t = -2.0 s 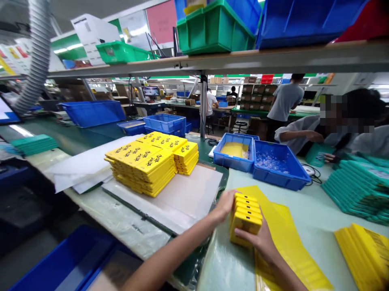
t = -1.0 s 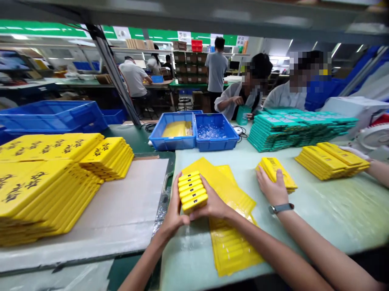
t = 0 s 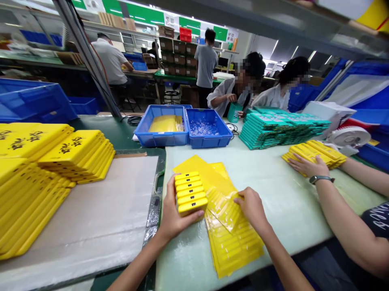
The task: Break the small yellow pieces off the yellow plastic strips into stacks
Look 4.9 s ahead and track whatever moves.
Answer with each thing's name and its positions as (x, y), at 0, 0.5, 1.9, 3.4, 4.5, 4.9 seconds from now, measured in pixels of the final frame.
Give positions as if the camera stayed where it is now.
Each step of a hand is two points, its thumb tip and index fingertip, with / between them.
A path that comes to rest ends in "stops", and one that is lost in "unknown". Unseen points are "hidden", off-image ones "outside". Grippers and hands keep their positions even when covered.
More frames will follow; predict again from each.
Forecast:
stack of yellow plastic cases: (190, 194) (190, 194) (192, 201) (193, 202) (191, 197) (191, 197)
yellow sticker sheet: (214, 189) (215, 191) (202, 219) (202, 219) (202, 219) (216, 190)
left hand: (203, 209)/(180, 175) (203, 211)/(180, 176) (209, 216)/(176, 183) (208, 217)/(176, 182) (205, 213)/(178, 179) (205, 211)/(178, 178)
right hand: (237, 198)/(237, 197) (237, 199)/(237, 198) (183, 176)/(186, 178) (180, 182)/(184, 182) (223, 172)/(219, 175) (243, 201)/(242, 198)

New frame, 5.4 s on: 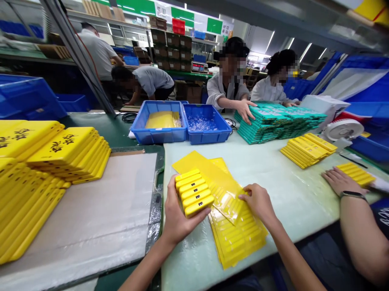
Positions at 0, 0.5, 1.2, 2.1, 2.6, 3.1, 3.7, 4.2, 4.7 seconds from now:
yellow sticker sheet: (217, 186) (221, 184) (199, 217) stops
thin yellow sticker strip: hidden hidden (214, 216) (211, 214) (215, 175) (194, 194) (192, 200) (191, 196) hidden
right hand: (242, 195)/(243, 192) (247, 192)/(246, 196) (191, 180)/(201, 180) (190, 183)/(196, 184) (216, 167)/(218, 165) (197, 188)/(201, 186) (195, 192)/(195, 191) (195, 190)/(197, 190) (200, 182)/(200, 168)

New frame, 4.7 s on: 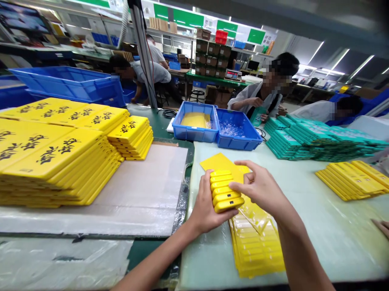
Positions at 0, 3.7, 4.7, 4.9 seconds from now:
yellow sticker sheet: (249, 202) hidden (239, 181) (239, 181)
left hand: (238, 212)/(213, 171) (239, 222)/(213, 172) (240, 216)/(213, 172) (240, 216)/(214, 172)

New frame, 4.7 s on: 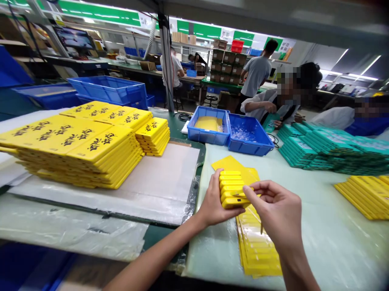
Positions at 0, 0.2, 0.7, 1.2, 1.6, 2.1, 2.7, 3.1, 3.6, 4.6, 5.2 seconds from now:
thin yellow sticker strip: (262, 225) (258, 227) (256, 223) (272, 187) (238, 200) (235, 200) (234, 201) hidden hidden hidden hidden
left hand: (245, 213)/(223, 170) (246, 213)/(223, 170) (246, 213)/(223, 170) (246, 213)/(224, 170) (246, 213)/(224, 171) (246, 213)/(223, 170) (244, 212)/(223, 170) (244, 213)/(223, 170) (243, 212)/(224, 170) (243, 212)/(228, 175) (243, 214)/(229, 177)
right hand: (243, 187)/(249, 190) (238, 187)/(243, 191) (237, 189)/(240, 194) (276, 182)/(277, 180) (246, 194)/(247, 190) (240, 194)/(239, 190) (240, 184)/(243, 171) (243, 183)/(240, 171) (243, 183)/(240, 171) (231, 177)/(231, 182) (225, 183)/(224, 188)

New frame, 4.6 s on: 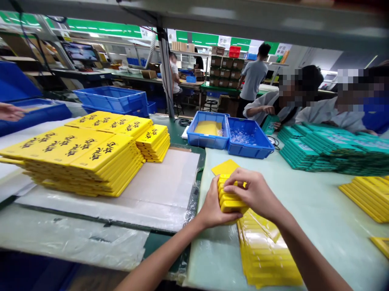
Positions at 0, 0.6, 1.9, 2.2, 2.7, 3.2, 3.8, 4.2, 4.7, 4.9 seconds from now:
left hand: (244, 217)/(228, 180) (243, 220)/(229, 182) (244, 219)/(227, 178) (243, 219)/(227, 179) (244, 219)/(228, 177) (244, 220)/(224, 176) (244, 219)/(224, 176) (243, 217)/(225, 177) (243, 218)/(223, 176) (242, 217)/(221, 175)
right hand: (230, 183)/(230, 187) (224, 189)/(224, 194) (230, 177)/(228, 181) (227, 182)/(227, 188) (223, 177)/(222, 181) (247, 160)/(246, 165) (246, 165)/(245, 170) (234, 182)/(234, 187) (241, 174)/(242, 177) (237, 181)/(232, 184)

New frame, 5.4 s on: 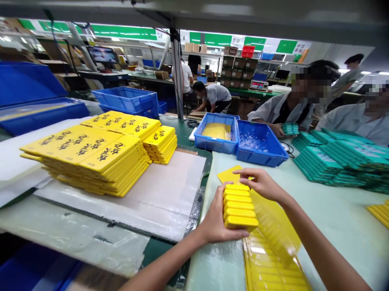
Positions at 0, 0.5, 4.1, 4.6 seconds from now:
right hand: (240, 177)/(234, 173) (223, 185)/(218, 187) (226, 174)/(227, 178) (175, 148)/(177, 153)

